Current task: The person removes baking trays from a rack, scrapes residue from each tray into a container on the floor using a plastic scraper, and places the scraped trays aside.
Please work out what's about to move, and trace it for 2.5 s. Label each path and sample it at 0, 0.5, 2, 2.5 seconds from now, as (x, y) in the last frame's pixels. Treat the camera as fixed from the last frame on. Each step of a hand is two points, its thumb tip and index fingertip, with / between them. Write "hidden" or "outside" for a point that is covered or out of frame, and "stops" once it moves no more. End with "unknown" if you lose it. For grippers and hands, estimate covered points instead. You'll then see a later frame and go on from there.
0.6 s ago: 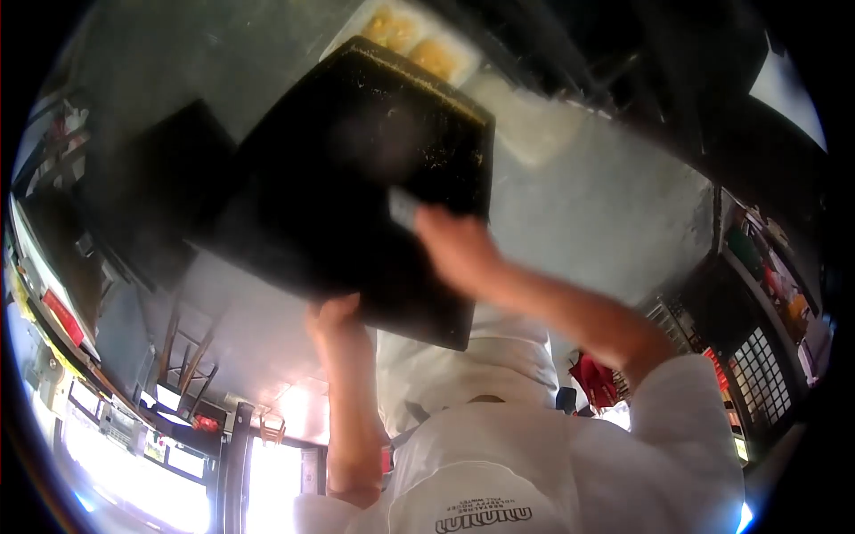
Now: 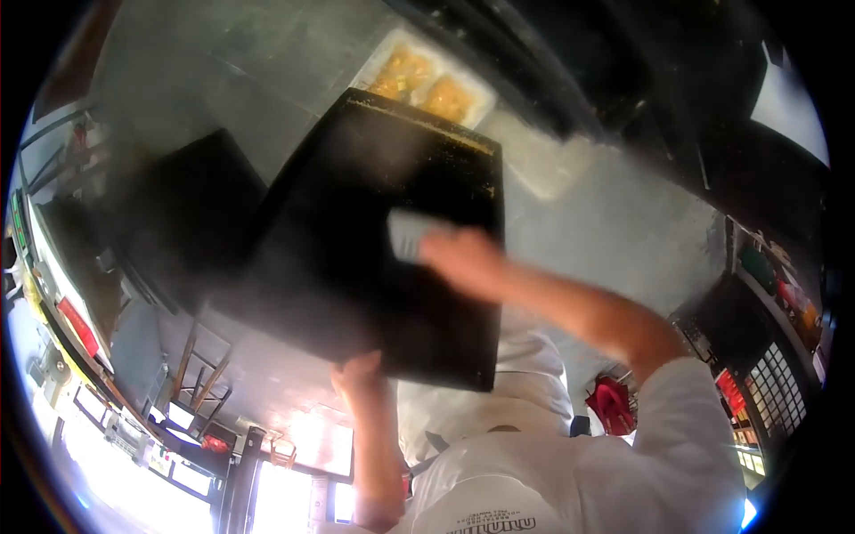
black baking tray: (378, 238) (372, 246) (363, 211) (361, 203)
white plastic scraper: (417, 236) (369, 251) (402, 139) (398, 129)
left hand: (369, 361)/(364, 338) (372, 379)/(360, 352) (359, 311)/(349, 292) (377, 303)/(368, 294)
right hand: (438, 259)/(432, 252) (392, 270)/(387, 265) (420, 150)/(415, 144) (414, 138)/(411, 134)

